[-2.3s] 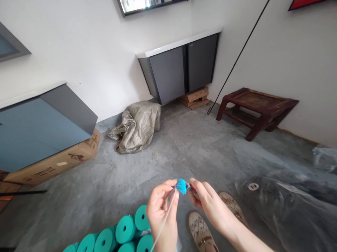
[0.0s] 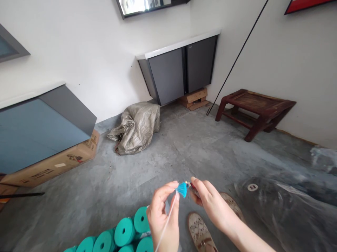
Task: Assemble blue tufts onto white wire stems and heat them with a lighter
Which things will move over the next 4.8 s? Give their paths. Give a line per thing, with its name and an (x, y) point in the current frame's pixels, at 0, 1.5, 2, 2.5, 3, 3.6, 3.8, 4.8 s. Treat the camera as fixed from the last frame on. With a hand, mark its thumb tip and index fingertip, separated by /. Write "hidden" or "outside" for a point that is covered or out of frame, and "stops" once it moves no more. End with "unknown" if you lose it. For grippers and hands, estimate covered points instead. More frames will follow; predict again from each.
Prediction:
blue tuft on white stem: (182, 189) (180, 189) (178, 189) (178, 190) (182, 192) (182, 193) (182, 192) (188, 197)
lighter with red button: (192, 188) (192, 188) (197, 183) (195, 181) (199, 183) (199, 183) (199, 183) (199, 179)
left hand: (178, 195)/(173, 191) (174, 193)/(167, 188) (171, 190)/(162, 184) (173, 191)/(166, 185) (175, 189)/(168, 184) (175, 189)/(169, 184) (175, 189)/(169, 184) (181, 191)/(173, 188)
right hand: (191, 178)/(198, 196) (190, 178)/(199, 197) (196, 167)/(194, 191) (184, 186)/(181, 187) (184, 186)/(186, 193) (185, 188)/(186, 192) (184, 189)/(186, 193) (186, 185)/(188, 192)

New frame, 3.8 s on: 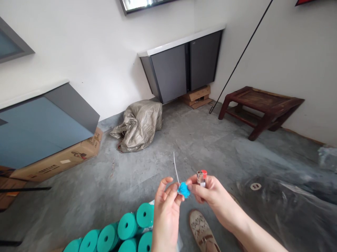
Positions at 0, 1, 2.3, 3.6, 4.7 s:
blue tuft on white stem: (184, 189) (190, 193) (183, 185) (180, 185) (178, 182)
lighter with red button: (202, 180) (201, 176) (195, 187) (198, 185) (199, 181)
left hand: (177, 186)/(171, 180) (183, 187)/(175, 184) (176, 191)/(176, 186) (174, 189)/(172, 184) (175, 187)/(169, 186)
right hand: (187, 185)/(188, 189) (188, 182)/(190, 189) (191, 177)/(200, 198) (196, 169)/(195, 193) (186, 185)/(186, 185)

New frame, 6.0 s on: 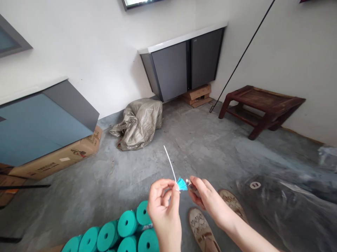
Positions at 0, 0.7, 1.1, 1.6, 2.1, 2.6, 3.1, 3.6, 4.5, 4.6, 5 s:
left hand: (177, 184)/(170, 185) (175, 186)/(167, 185) (174, 184)/(166, 184) (174, 184)/(166, 184) (172, 184)/(166, 185) (173, 185)/(166, 185) (173, 184)/(166, 185) (173, 184)/(165, 185) (171, 182)/(163, 184) stops

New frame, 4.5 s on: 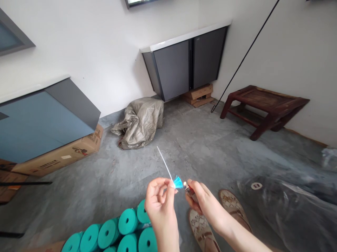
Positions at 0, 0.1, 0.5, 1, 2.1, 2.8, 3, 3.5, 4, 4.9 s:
blue tuft on white stem: (178, 183) (178, 183) (177, 183) (178, 182) (178, 183) (178, 183) (178, 183) (177, 183) (185, 178) (182, 178)
lighter with red button: (189, 190) (189, 190) (190, 189) (190, 191) (191, 189) (190, 188) (191, 188) (192, 185) (198, 180) (196, 184)
left hand: (173, 181)/(165, 183) (174, 181)/(165, 183) (172, 180)/(164, 182) (173, 181)/(166, 183) (172, 181)/(165, 183) (172, 181)/(165, 183) (173, 181)/(165, 183) (171, 181)/(166, 183) (183, 182)/(183, 180) (182, 182)/(175, 181)
right hand: (187, 181)/(195, 198) (187, 181)/(195, 198) (187, 179)/(195, 198) (187, 182)/(196, 200) (188, 179)/(197, 201) (187, 178)/(195, 199) (188, 178)/(195, 199) (188, 174)/(182, 186) (184, 182)/(186, 186) (192, 171)/(198, 195)

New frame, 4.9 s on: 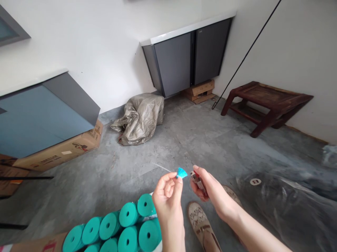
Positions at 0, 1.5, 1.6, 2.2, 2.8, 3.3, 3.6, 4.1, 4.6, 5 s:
right hand: (192, 165)/(198, 190) (190, 172)/(200, 190) (191, 171)/(199, 189) (190, 172)/(199, 190) (190, 172)/(198, 191) (190, 172)/(199, 192) (190, 172)/(198, 191) (191, 171)/(200, 192) (191, 170)/(199, 190) (191, 166)/(200, 189)

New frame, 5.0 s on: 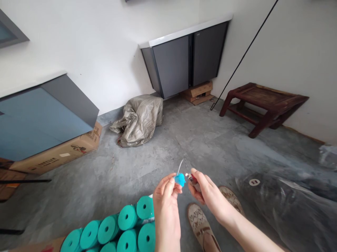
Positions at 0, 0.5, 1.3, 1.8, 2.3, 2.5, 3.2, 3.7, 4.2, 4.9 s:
lighter with red button: (194, 181) (196, 177) (200, 175) (203, 171) (203, 177) (201, 175) (204, 172) (203, 174) (201, 175) (201, 172)
left hand: (175, 179)/(175, 177) (176, 178)/(180, 174) (181, 179)/(173, 177) (182, 181)/(174, 178) (183, 182)/(174, 180) (182, 181)/(174, 180) (180, 183)/(173, 180) (181, 185)/(177, 180) (182, 180)/(170, 177) (180, 180)/(168, 177)
right hand: (190, 168)/(199, 191) (180, 191)/(182, 178) (197, 167)/(191, 178) (186, 179)/(188, 174) (185, 178)/(186, 180) (187, 175)/(186, 182) (189, 172)/(188, 180) (187, 174)/(188, 180) (186, 175)/(187, 182) (188, 172)/(190, 181)

